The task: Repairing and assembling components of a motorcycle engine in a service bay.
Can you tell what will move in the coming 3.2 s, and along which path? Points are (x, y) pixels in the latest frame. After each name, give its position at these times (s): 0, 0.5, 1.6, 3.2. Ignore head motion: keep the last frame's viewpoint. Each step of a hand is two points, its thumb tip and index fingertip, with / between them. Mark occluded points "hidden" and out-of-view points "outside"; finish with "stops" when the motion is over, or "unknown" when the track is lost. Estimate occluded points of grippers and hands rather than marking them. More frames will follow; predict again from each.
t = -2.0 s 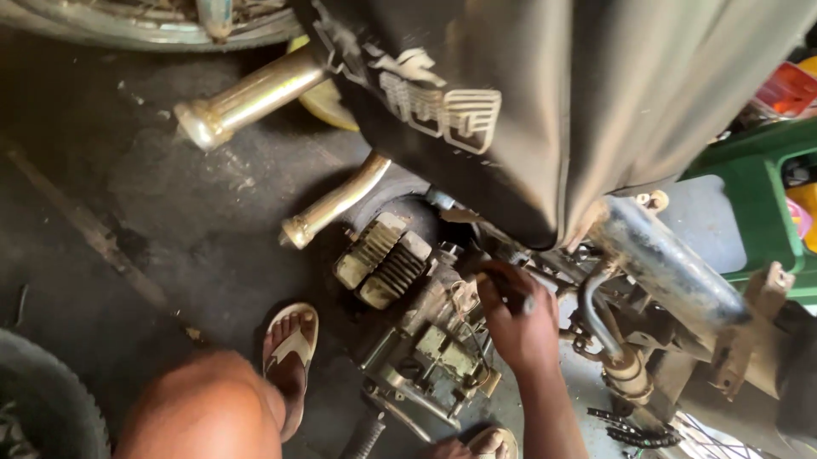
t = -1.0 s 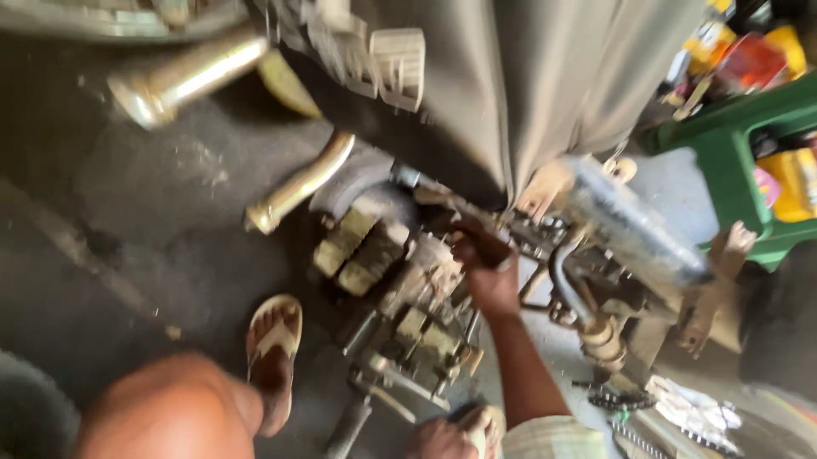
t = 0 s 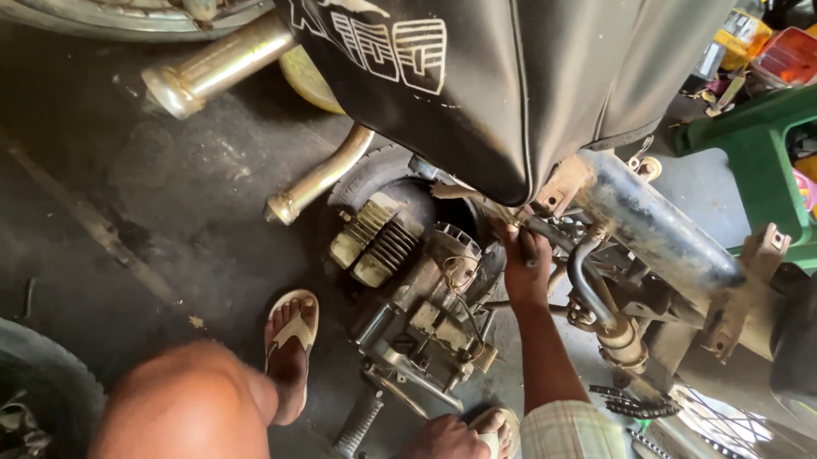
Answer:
dark-handled cleaning brush: (523, 242) (502, 249) (517, 258) (475, 241)
left hand: outside/(488, 437) (494, 450)/(496, 410) (480, 440)/(488, 407) (483, 448)/(474, 456)
right hand: (502, 227)/(501, 221) (485, 250)/(490, 232) (499, 253)/(501, 241) (461, 241)/(460, 232)

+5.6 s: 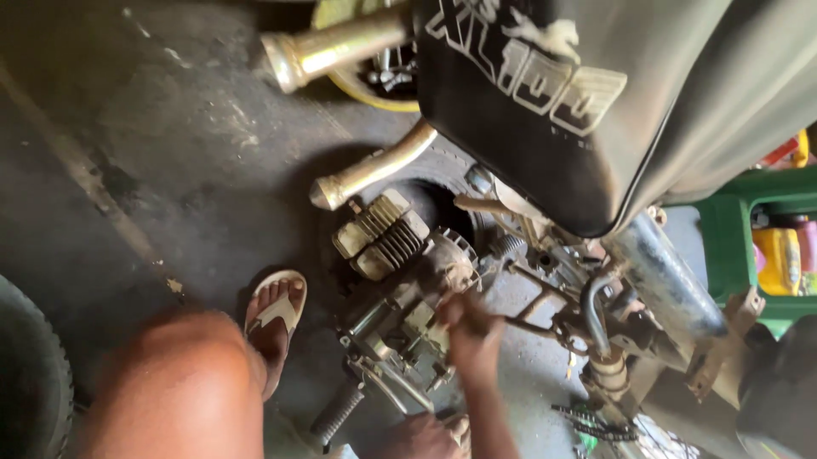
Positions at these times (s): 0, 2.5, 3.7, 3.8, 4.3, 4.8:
dark-handled cleaning brush: (467, 310) (475, 310) (496, 316) (491, 317) (480, 296) (484, 306)
right hand: (452, 305)/(441, 301) (469, 306)/(464, 296) (485, 311)/(473, 302) (486, 310)/(473, 302) (476, 299)/(466, 294) (478, 306)/(470, 300)

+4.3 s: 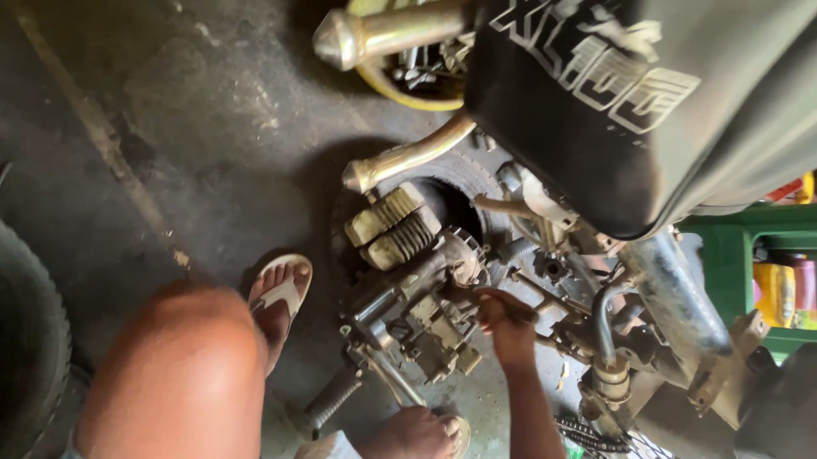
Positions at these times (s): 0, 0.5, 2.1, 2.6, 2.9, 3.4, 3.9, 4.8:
dark-handled cleaning brush: (493, 300) (494, 309) (493, 321) (472, 324) (450, 328) (475, 328) (490, 294) (523, 298)
left hand: (442, 452)/(436, 443) (449, 449)/(445, 437) (440, 451)/(418, 432) unknown
right hand: (489, 301)/(479, 296) (489, 310)/(481, 303) (502, 318)/(497, 308) (493, 325)/(479, 313) (468, 324)/(456, 322) (488, 320)/(477, 321) (507, 290)/(494, 289) (509, 297)/(506, 298)

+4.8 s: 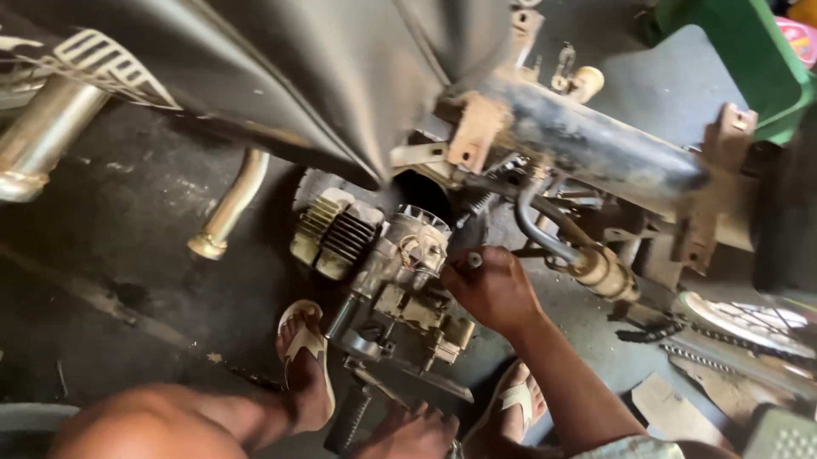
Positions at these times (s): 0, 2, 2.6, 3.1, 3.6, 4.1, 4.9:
dark-handled cleaning brush: (465, 261) hidden (509, 303) (446, 298) (433, 300) (438, 294) (465, 288)
right hand: (445, 272)/(451, 270) (349, 241)/(340, 225) (490, 308)/(486, 287) (436, 310)/(425, 290) (435, 315)/(417, 295) (432, 309)/(417, 285) (463, 299)/(454, 282)

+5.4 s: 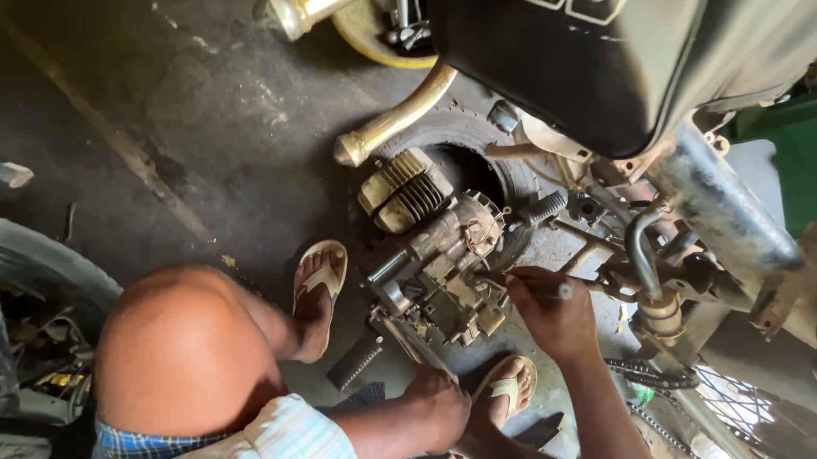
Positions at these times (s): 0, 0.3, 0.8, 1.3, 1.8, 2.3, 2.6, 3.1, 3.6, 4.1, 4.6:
dark-handled cleaning brush: (523, 284) (543, 290) (529, 312) (558, 314) (577, 286) (487, 194) (438, 185) (478, 203) (470, 203) (463, 202) hidden
right hand: (511, 288)/(512, 277) (530, 291)/(527, 281) (522, 311)/(513, 301) (536, 316)/(536, 306) (580, 286)/(565, 273) (465, 202)/(465, 195) (393, 186)/(415, 164) (443, 211)/(447, 206) (445, 207)/(450, 198) (434, 205)/(438, 202) (398, 222)/(404, 194)

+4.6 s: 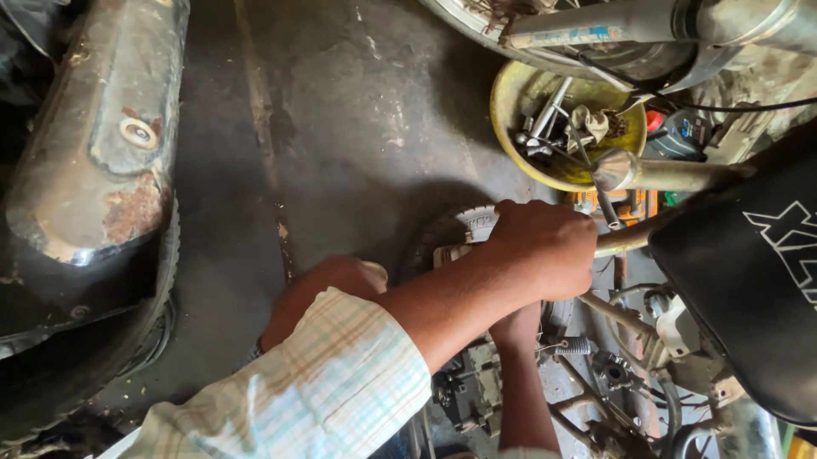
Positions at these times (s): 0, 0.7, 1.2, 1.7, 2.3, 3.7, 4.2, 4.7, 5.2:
dark-handled cleaning brush: hidden hidden hidden (539, 316) hidden (549, 278) hidden hidden hidden
left hand: (567, 270)/(569, 254) (563, 265)/(567, 251) (561, 263)/(564, 249) (564, 256)/(567, 241) (550, 253)/(555, 241) outside/(456, 410) unknown
right hand: (483, 287)/(499, 266) (488, 281)/(509, 258) (516, 271)/(533, 253) (514, 301)/(521, 288) (521, 260)/(522, 239) (541, 271)/(537, 261) (515, 236)/(513, 242) (514, 248)/(515, 249) (534, 246)/(537, 247)

